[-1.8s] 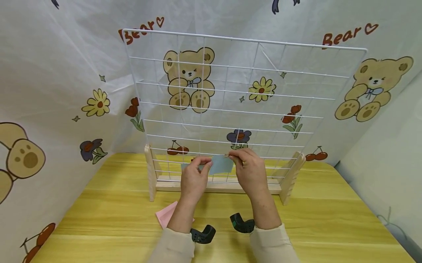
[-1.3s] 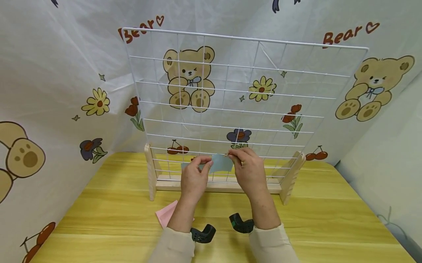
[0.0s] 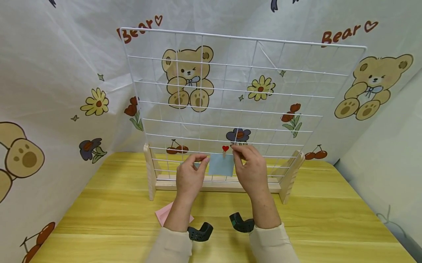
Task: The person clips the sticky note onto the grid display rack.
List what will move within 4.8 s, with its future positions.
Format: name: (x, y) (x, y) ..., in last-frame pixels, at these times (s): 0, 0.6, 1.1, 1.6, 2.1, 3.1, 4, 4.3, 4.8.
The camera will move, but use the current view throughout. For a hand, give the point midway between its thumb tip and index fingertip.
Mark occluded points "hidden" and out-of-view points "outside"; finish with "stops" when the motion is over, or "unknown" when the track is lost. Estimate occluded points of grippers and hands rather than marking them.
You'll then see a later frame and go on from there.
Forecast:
left hand: (211, 158) (211, 158) (212, 159) (212, 161) (216, 166) (210, 180) (198, 192) (194, 195) (180, 206)
right hand: (235, 151) (233, 153) (230, 159) (231, 171) (231, 184) (241, 195) (249, 204) (251, 205) (255, 207)

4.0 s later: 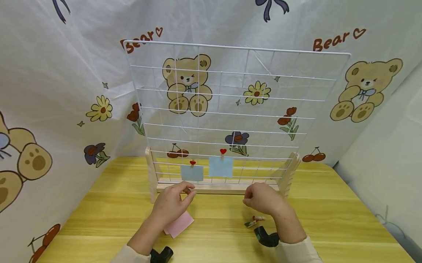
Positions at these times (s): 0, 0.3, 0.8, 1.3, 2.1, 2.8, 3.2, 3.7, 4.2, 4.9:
pink sticky note: (179, 222) (179, 222) (179, 222) (179, 222) (182, 218) (185, 218) (185, 217) (187, 213) (189, 209) (191, 201)
wooden clip with red heart: (258, 218) (258, 218) (258, 218) (258, 218) hidden hidden hidden hidden (249, 196) (247, 191)
left hand: (198, 193) (193, 196) (180, 207) (173, 215) (178, 210) (180, 211) (181, 210) (183, 206) (184, 202) (185, 196)
right hand: (247, 205) (248, 206) (253, 208) (260, 211) unknown

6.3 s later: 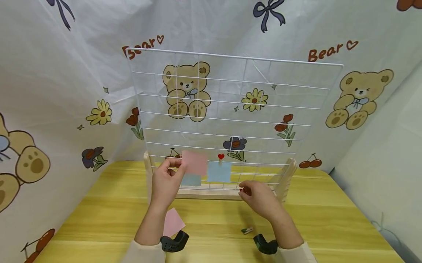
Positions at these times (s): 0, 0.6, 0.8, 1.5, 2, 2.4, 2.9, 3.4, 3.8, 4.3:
pink sticky note: (194, 163) (194, 154) (194, 155) (202, 157) stops
wooden clip with red heart: (241, 189) (240, 187) (240, 186) (240, 183) (239, 183) (239, 181) (239, 180) (238, 179) (233, 176) (227, 174)
left hand: (187, 165) (186, 156) (187, 157) (195, 159) stops
right hand: (241, 193) (241, 190) (241, 189) (241, 186) (240, 186) (240, 185) (240, 183) (240, 182) (235, 179) (231, 176)

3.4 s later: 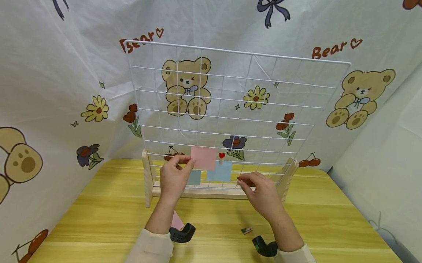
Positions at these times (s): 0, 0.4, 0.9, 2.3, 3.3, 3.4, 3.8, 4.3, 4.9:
wooden clip with red heart: (239, 179) (234, 175) (228, 174) (211, 146) (207, 144) stops
right hand: (241, 182) (237, 179) (232, 176) (212, 144) (207, 145) (208, 144) (213, 144) (216, 156) (218, 180)

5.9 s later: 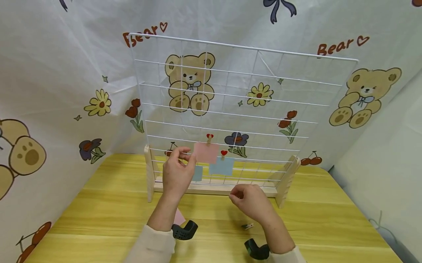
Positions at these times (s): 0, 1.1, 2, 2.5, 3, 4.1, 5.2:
left hand: (195, 153) (204, 175) (179, 212) (176, 222) (175, 223) (172, 219) (174, 210)
right hand: (233, 200) (239, 208) (244, 213) (243, 213) (245, 218) (248, 217) (253, 227)

